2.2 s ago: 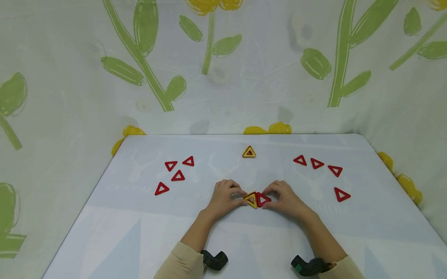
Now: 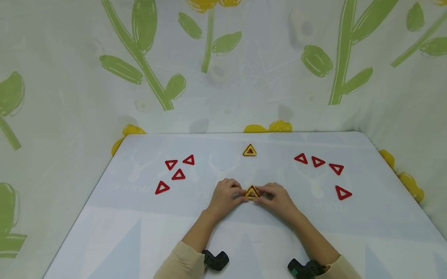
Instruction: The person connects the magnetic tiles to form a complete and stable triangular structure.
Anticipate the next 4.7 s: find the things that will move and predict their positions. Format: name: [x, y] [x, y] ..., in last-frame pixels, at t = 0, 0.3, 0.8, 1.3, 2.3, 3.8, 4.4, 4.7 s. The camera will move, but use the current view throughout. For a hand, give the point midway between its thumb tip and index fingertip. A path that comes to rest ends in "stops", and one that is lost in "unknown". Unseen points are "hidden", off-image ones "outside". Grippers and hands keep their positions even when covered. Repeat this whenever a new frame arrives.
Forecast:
yellow and red magnetic tile pyramid: [252, 194] [252, 191] [252, 182] [251, 172] [250, 163] stops
left hand: [245, 198] [246, 195] [245, 185] [245, 174] [243, 165] [217, 177] [182, 181] [169, 180]
right hand: [254, 195] [254, 194] [253, 184] [253, 174] [254, 165] [282, 180] [313, 189] [329, 189]

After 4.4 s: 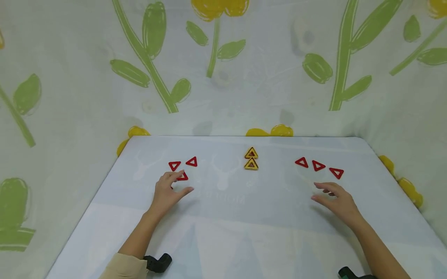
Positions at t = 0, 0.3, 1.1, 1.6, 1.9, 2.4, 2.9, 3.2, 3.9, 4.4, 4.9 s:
red triangular magnetic tile: [166, 187] [166, 187] [166, 187] [165, 190] [167, 193] [171, 196] [176, 198] [179, 199] [188, 200] [195, 200] [202, 199]
red triangular magnetic tile: [342, 196] [342, 196] [342, 196] [340, 199] [335, 200] [330, 202] [322, 203] [317, 203] [305, 203] [297, 203] [290, 201]
left hand: [186, 181] [173, 180] [161, 188] [162, 191] [164, 194] [168, 196] [173, 199] [177, 199] [186, 202] [194, 201] [201, 201]
right hand: [314, 191] [329, 192] [347, 200] [342, 202] [339, 204] [334, 204] [327, 205] [321, 205] [309, 206] [301, 206] [293, 204]

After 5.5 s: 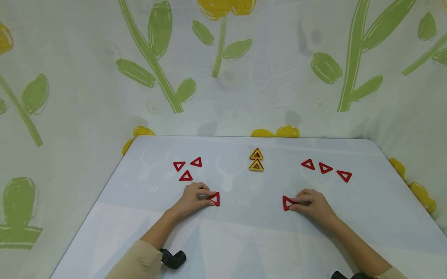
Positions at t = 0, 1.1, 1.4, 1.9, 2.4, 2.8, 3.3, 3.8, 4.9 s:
red triangular magnetic tile: [214, 199] [232, 197] [235, 197] [242, 196] [248, 196] stops
red triangular magnetic tile: [288, 203] [274, 200] [271, 199] [265, 198] [261, 197] stops
left hand: [213, 200] [231, 198] [235, 197] [241, 196] [248, 195] stops
right hand: [290, 206] [275, 203] [272, 201] [266, 199] [261, 198] [260, 198] [267, 195] [286, 183] [310, 164]

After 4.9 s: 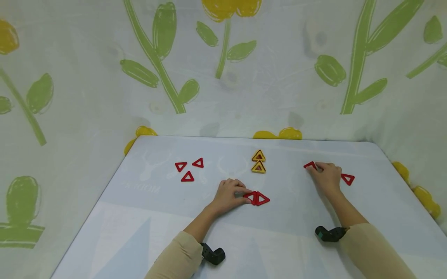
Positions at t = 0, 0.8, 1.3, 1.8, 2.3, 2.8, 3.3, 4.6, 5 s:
red triangular magnetic tile: [311, 166] [305, 169] [300, 174] [295, 179] [291, 184] [286, 188] [278, 192] [269, 200] [268, 198]
right hand: [313, 166] [305, 170] [301, 174] [295, 179] [291, 184] [285, 189] [279, 194] [269, 200] [275, 198]

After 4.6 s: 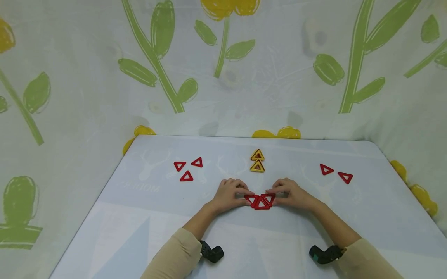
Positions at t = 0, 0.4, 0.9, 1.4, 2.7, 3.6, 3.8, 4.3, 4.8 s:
red triangular magnetic tile: [268, 199] [267, 197] [267, 195] [266, 194] [265, 194] [264, 193] stops
red triangular magnetic tile: [326, 170] [326, 170] [326, 170] [326, 170] [324, 171] [317, 181] [314, 184] [311, 189] [305, 193]
right hand: [268, 199] [274, 197] [290, 189] [316, 177] [322, 173] [315, 183] [314, 185] [309, 192] [306, 195]

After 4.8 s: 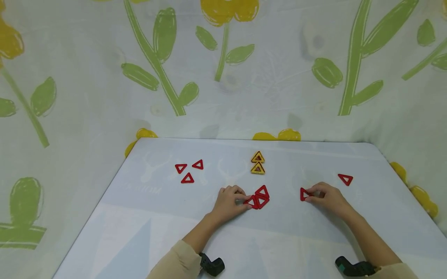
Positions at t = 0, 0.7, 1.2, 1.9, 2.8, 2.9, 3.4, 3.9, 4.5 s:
red triangular magnetic tile: [251, 202] [252, 202] [253, 202] [253, 204] [257, 208] [256, 209] [257, 213] stops
red triangular magnetic tile: [263, 192] [260, 190] [259, 189] [258, 189] [258, 192] [257, 192] [253, 196] stops
red triangular magnetic tile: [305, 195] [297, 199] [288, 200] [275, 201] [272, 201] [272, 202] [270, 202] [266, 199] [266, 197]
right hand: [306, 197] [297, 201] [289, 202] [276, 203] [272, 203] [272, 203] [271, 203] [271, 199] [268, 201]

